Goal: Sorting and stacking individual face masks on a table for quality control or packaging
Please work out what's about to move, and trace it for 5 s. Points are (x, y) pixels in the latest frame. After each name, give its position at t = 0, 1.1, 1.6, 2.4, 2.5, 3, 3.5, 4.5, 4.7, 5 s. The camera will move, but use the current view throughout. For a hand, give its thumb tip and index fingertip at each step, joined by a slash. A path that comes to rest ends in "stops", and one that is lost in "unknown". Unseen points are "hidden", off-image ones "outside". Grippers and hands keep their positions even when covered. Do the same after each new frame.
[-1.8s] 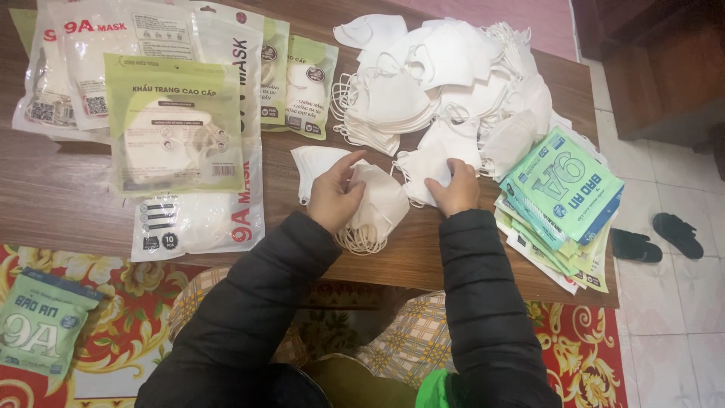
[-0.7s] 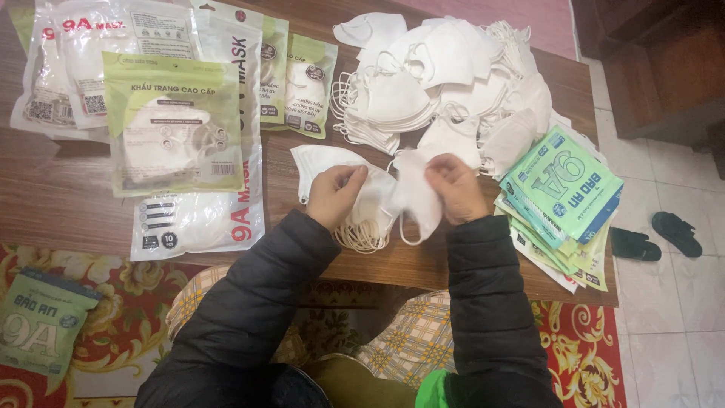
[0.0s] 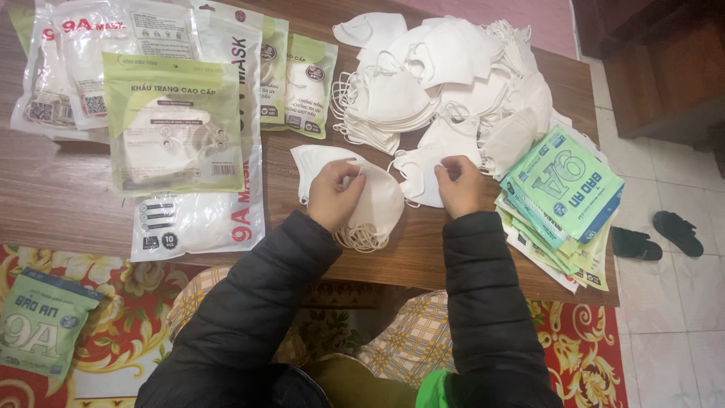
white folded face mask: (424, 177) (425, 184) (391, 205) (383, 200) (383, 200) (381, 200) hidden hidden hidden hidden
white folded face mask: hidden hidden hidden (425, 176) (425, 176) (455, 149) (390, 205) (385, 208) (386, 204) (389, 192)
right hand: (437, 169)/(443, 163) (444, 159)/(450, 154) (399, 182)/(401, 177) (436, 179)/(447, 167) (436, 179)/(443, 172) (475, 147)/(477, 141) (398, 184)/(399, 179) (387, 189)/(387, 182) (401, 179)/(404, 172) (435, 174)/(457, 162)

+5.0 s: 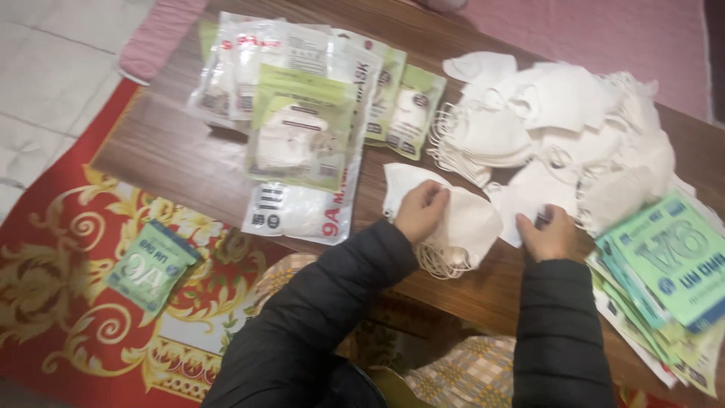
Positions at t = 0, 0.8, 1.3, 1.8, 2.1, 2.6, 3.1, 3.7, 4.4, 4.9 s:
stack of white face masks: (455, 218) (456, 224) (452, 228) (435, 161) (423, 146) (428, 147) (451, 189) (467, 213) (457, 211) (463, 234)
thick bundle of white masks: (446, 258) (446, 258) (446, 258) (446, 258) (455, 229) (448, 245) (577, 229) (583, 238) (639, 232) (639, 232)
white folded face mask: (523, 213) (524, 229) (473, 235) hidden hidden hidden hidden hidden hidden hidden
white folded face mask: hidden hidden hidden hidden hidden hidden hidden (557, 234) (523, 232) (472, 235)
left hand: (449, 195)/(449, 194) (453, 204)/(450, 195) (460, 208)/(462, 202) (406, 148)/(411, 142) (384, 133)/(388, 126) (390, 136)/(395, 130) (436, 169)/(438, 161) (446, 198)/(462, 179) (455, 197)/(457, 189) (466, 212)/(465, 210)
right hand: (519, 217)/(546, 209) (548, 215)/(554, 202) (486, 219)/(487, 215) (482, 210)/(492, 201) (444, 217)/(467, 184) (417, 231)/(433, 201) (553, 221)/(607, 197) (558, 232)/(590, 214) (538, 215)/(552, 207) (484, 217)/(488, 206)

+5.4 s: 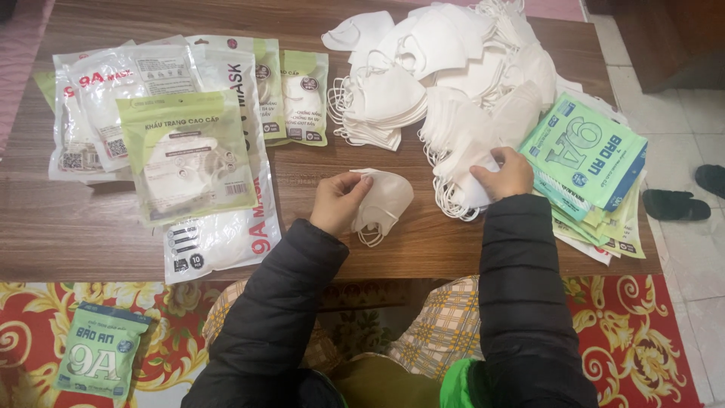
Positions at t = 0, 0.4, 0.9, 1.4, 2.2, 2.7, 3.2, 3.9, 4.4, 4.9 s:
white folded face mask: (470, 168) (468, 168) (465, 168) (413, 200) (395, 211) (389, 201) (388, 201) (386, 201) hidden hidden
white folded face mask: hidden hidden hidden hidden hidden (464, 168) (460, 170) (463, 169) (405, 206) (396, 212)
right hand: (472, 171)/(493, 154) (472, 171)/(491, 162) (473, 172)/(488, 157) (415, 184)/(417, 176) (390, 197)/(393, 194) (465, 168)/(489, 149) (465, 171)/(487, 153) (475, 157)/(488, 150) (402, 193)/(405, 185) (390, 196)/(394, 190)

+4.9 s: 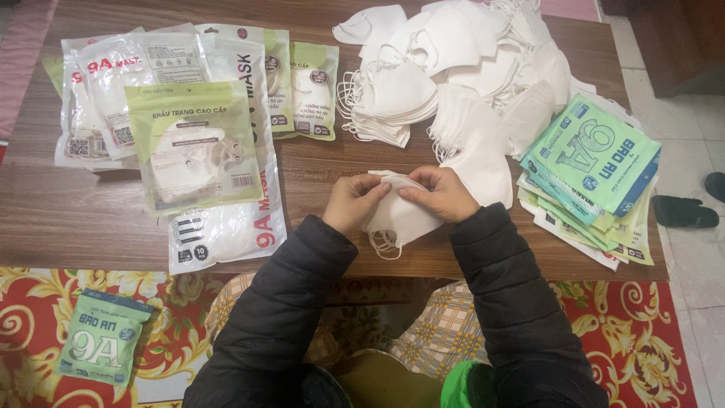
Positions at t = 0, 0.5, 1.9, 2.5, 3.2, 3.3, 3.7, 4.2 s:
stack of white face masks: (400, 210) (398, 204) (388, 201) (395, 207) (381, 166) (383, 167) (389, 173) (397, 190)
white folded face mask: (406, 210) (402, 202) (391, 198) hidden hidden hidden hidden hidden
white folded face mask: hidden (474, 173) (459, 174) (412, 211) (386, 163) (387, 163) (393, 170) (400, 187)
left hand: (389, 189)/(390, 182) (387, 183)/(388, 180) (376, 178)/(377, 175) (388, 184)/(393, 178) (347, 146)/(341, 132) (335, 142)/(333, 132) (352, 152)/(335, 119) (370, 178)/(375, 162)
right hand: (401, 194)/(404, 188) (481, 170)/(502, 153) (475, 156)/(491, 142) (408, 191)/(412, 180) (417, 167)/(418, 159) (412, 166)/(412, 158) (413, 147)/(412, 132) (473, 170)/(484, 146)

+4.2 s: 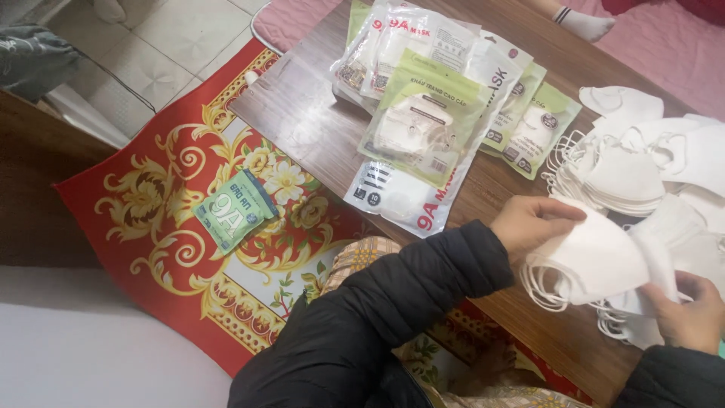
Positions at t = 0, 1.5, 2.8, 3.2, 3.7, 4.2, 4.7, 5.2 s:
stack of white face masks: (587, 255) (583, 302) (551, 291) (561, 274) (570, 270) (592, 285) (591, 285) (572, 285)
white folded face mask: (657, 258) (596, 299) (557, 295) (567, 276) hidden hidden hidden hidden
white folded face mask: hidden hidden (641, 293) (656, 289) (652, 292) (604, 291) (597, 288) (579, 286)
left hand: (566, 228)/(580, 219) (579, 284)/(575, 270) (556, 259)/(550, 256) (578, 245)/(564, 237) (590, 242)/(583, 239) (603, 248)/(595, 243) (602, 250)/(593, 244) (592, 256)/(580, 248)
right hand: (650, 293)/(681, 279) (626, 309)/(623, 295) (659, 309)/(693, 298) (687, 306)/(697, 297) (700, 298)/(711, 290) (641, 290)/(644, 285) (656, 288)/(658, 281) (670, 307)/(706, 294)

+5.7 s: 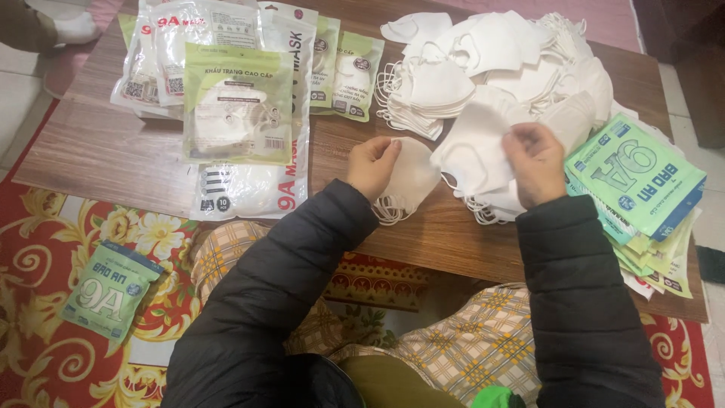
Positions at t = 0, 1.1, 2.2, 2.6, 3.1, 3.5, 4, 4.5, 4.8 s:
stack of white face masks: (408, 178) (418, 179) (413, 176) (369, 105) (388, 141) (421, 173) stops
small bundle of white masks: hidden hidden hidden (390, 182) (393, 215) (491, 177) stops
white folded face mask: (476, 147) (424, 177) hidden hidden hidden hidden hidden hidden hidden
white folded face mask: hidden (472, 165) (427, 176) (374, 103) (394, 138) (426, 173) stops
left hand: (398, 143)/(402, 142) (405, 150)/(409, 144) (405, 149)/(406, 138) (336, 89)/(331, 59) (354, 109)/(368, 94) (399, 155)/(411, 141) (410, 165)/(416, 150) (414, 162)/(417, 149) (414, 160)/(418, 149)
right hand: (506, 138)/(512, 130) (486, 171)/(498, 155) (445, 165)/(448, 159) (428, 163)/(436, 154) (411, 188)/(425, 166) (507, 177)/(520, 154) (508, 162)/(514, 154) (506, 164)/(518, 152) (497, 174)/(511, 162)

